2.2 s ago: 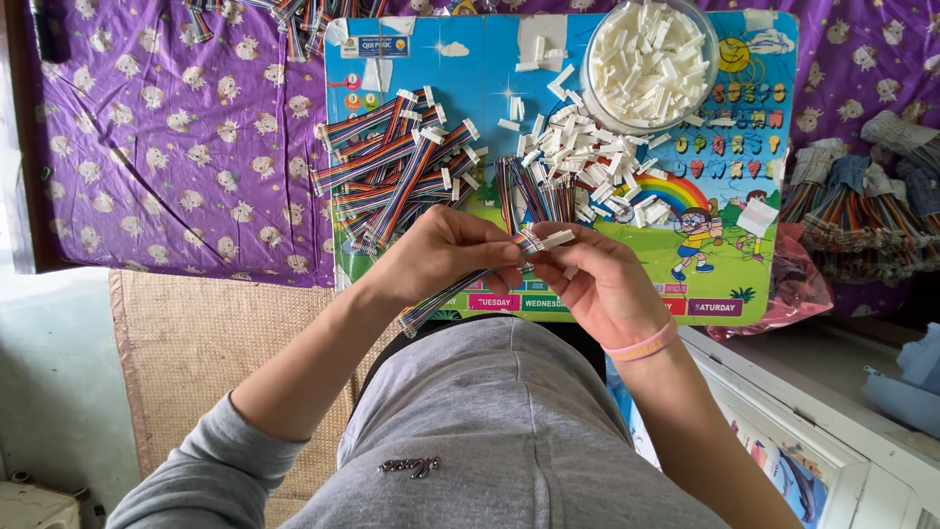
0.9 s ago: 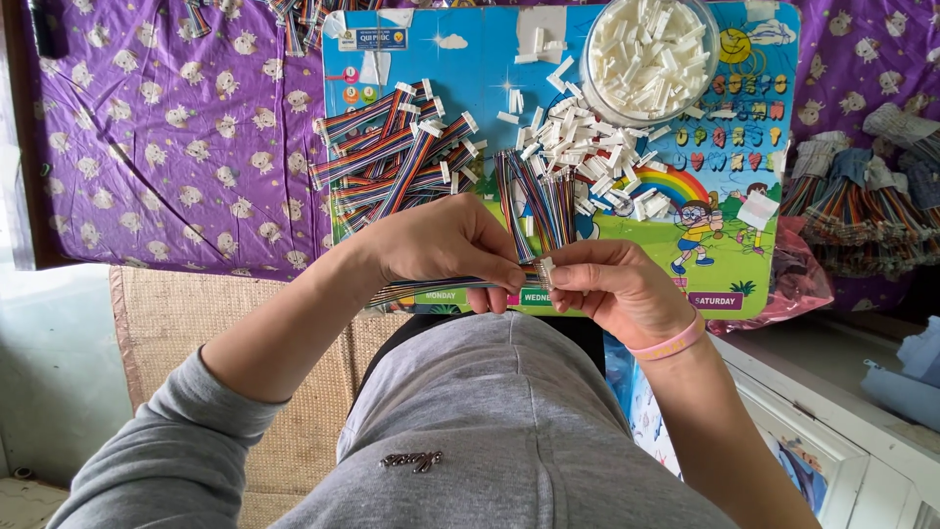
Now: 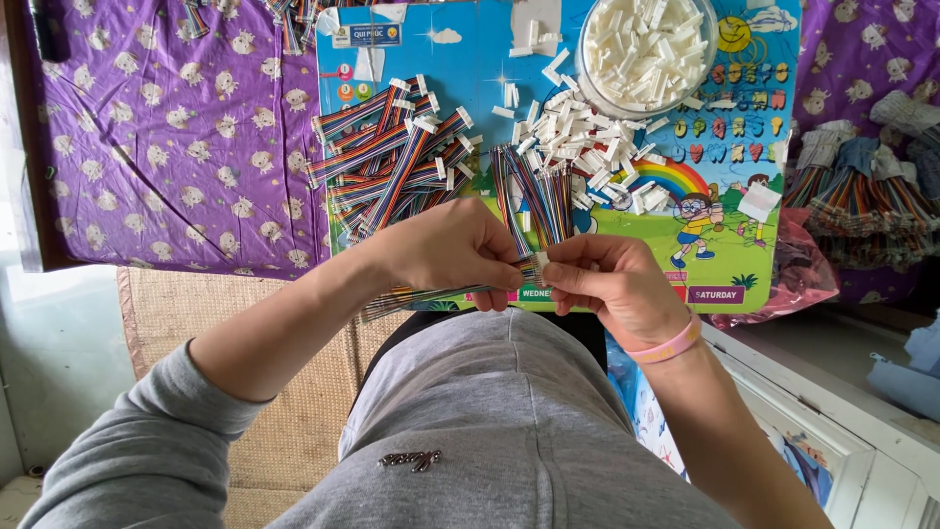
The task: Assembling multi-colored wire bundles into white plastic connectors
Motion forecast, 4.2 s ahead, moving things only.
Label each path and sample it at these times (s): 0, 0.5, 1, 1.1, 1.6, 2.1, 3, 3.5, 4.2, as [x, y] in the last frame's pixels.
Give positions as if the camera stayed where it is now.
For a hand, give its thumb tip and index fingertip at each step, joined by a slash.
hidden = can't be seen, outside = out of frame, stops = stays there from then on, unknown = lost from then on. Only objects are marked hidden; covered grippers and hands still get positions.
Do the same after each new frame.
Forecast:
multi-colored wire bundle: [448, 291] [445, 291] [443, 288] [443, 285] [449, 282] [449, 284] [449, 267] [449, 278] [430, 217]
white plastic connector: [540, 266] [533, 266] [531, 268] [531, 266] [535, 266] [538, 263] [537, 260] [534, 260] [467, 170]
left hand: [522, 284]/[525, 291] [519, 278]/[520, 292] [518, 280]/[513, 302] [519, 275]/[517, 299] [513, 238]/[500, 266] [522, 245]/[509, 277] [516, 234]/[510, 254] [515, 257]/[500, 278] [445, 181]/[453, 152]
right hand: [547, 271]/[544, 260] [532, 271]/[534, 260] [527, 276]/[531, 267] [529, 273]/[529, 264] [536, 270]/[534, 264] [541, 269]/[539, 258] [537, 265]/[537, 256] [537, 263]/[535, 254] [597, 244]/[597, 257]

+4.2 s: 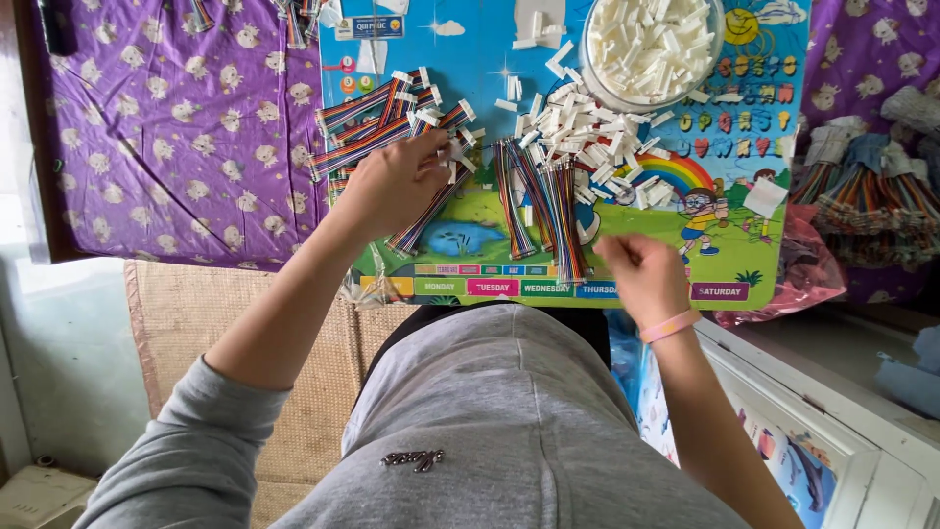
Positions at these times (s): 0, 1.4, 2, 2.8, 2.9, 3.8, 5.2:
multi-colored wire bundle: [566, 220] [542, 179] [508, 260] [499, 268] [499, 270] [488, 266] [448, 270]
left hand: [445, 173]/[454, 144] [570, 204]/[566, 235] [567, 215]/[563, 234] [554, 241]/[552, 252] [545, 237]/[543, 249] [549, 231]/[554, 251] [521, 273]/[522, 277]
right hand: [598, 239]/[598, 252] [535, 261]/[551, 299] [598, 204]/[579, 250] [577, 200]/[562, 236] [568, 195]/[571, 255] [555, 194]/[537, 219] [556, 258]/[543, 249]

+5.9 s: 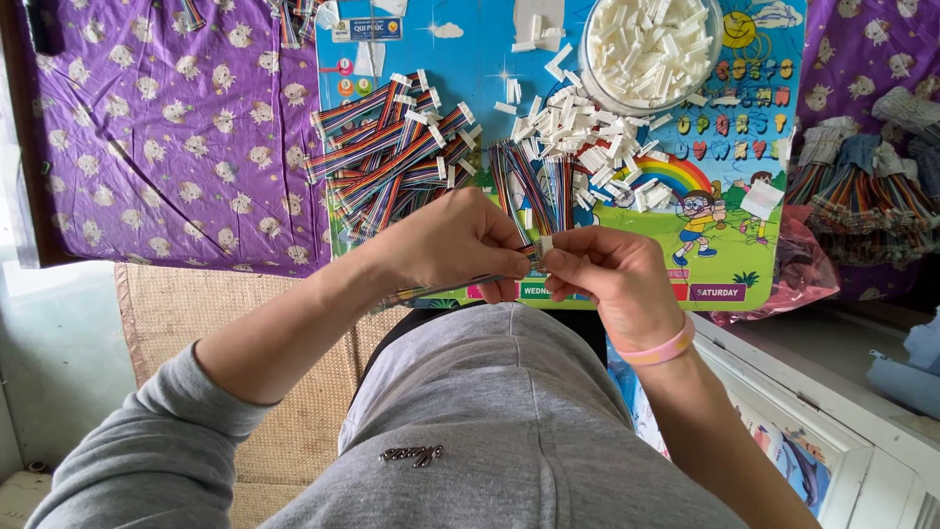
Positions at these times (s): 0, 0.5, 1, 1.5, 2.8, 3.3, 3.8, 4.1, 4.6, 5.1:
multi-colored wire bundle: [452, 282] [450, 287] [445, 277] [443, 231] [398, 172] stops
white plastic connector: [546, 250] [541, 262] [530, 256] [542, 239] [452, 144] stops
multi-colored wire bundle: [558, 195] [558, 195] [558, 195] [558, 195] [569, 208] [551, 177] [513, 270] [508, 284] [497, 284] [479, 258]
left hand: [528, 269]/[528, 281] [524, 275]/[526, 296] [515, 265]/[503, 292] [523, 246]/[501, 247] [561, 223]/[568, 242] [557, 224]/[557, 242] [572, 229]/[569, 244] [567, 247]/[565, 263] [565, 247]/[562, 261] [532, 222]/[534, 242]
right hand: [548, 254]/[546, 247] [540, 269]/[540, 259] [529, 263]/[530, 258] [549, 244]/[544, 238] [565, 238]/[548, 256] [534, 269]/[544, 297] [592, 188]/[583, 253] [571, 206]/[562, 242] [568, 205]/[558, 228] [571, 248]/[556, 192]

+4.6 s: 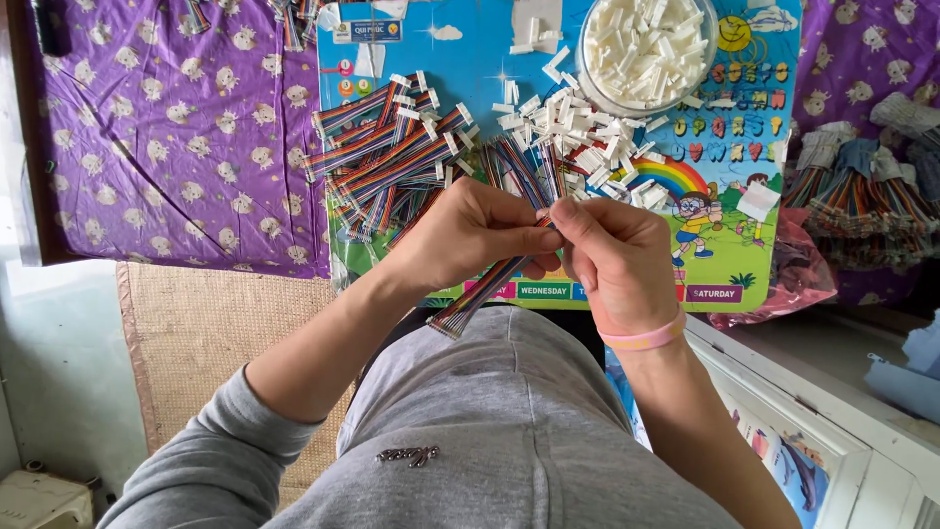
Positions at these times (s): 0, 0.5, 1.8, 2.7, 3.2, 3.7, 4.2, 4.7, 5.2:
multi-colored wire bundle: [492, 279] [475, 254] [452, 272] [443, 273] [442, 277] [441, 279] [444, 286] [438, 283] [441, 252]
white plastic connector: hidden [560, 242] [551, 264] [538, 263] [536, 259] [540, 271] [531, 262] [525, 270] [534, 244]
left hand: [559, 243]/[557, 258] [528, 219]/[529, 239] [529, 278]/[523, 284] [518, 271]/[524, 281] [515, 275]/[522, 283] [519, 279]/[525, 286] [524, 278]/[522, 293] [508, 283]/[505, 303] [512, 245]/[489, 265]
right hand: [563, 203]/[553, 225] [567, 247]/[553, 191] [562, 267]/[549, 252] [539, 263]/[535, 248] [537, 259]/[533, 245] [535, 273]/[535, 261] [529, 267]/[533, 256] [525, 277]/[522, 264] [529, 246]/[530, 236]

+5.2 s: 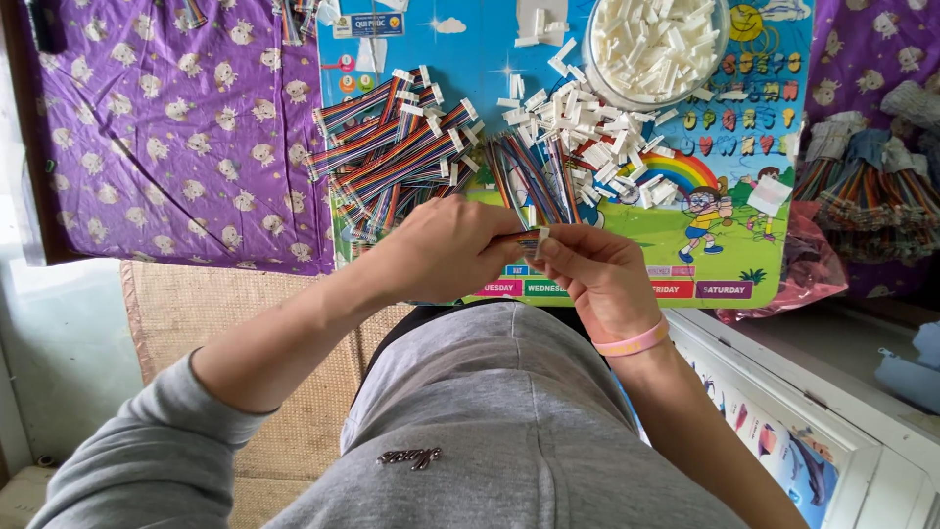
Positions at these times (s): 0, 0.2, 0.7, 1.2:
multi-colored wire bundle: [448, 250] [446, 250] [435, 208] [429, 209]
white plastic connector: [542, 240] [537, 239] [469, 161] [468, 162]
left hand: [522, 242]/[498, 263] [518, 245]/[504, 259] [437, 174]/[442, 154] [526, 241]/[528, 235]
right hand: [538, 242]/[539, 232] [534, 240]/[536, 233] [586, 180]/[650, 134] [608, 158]/[618, 156]

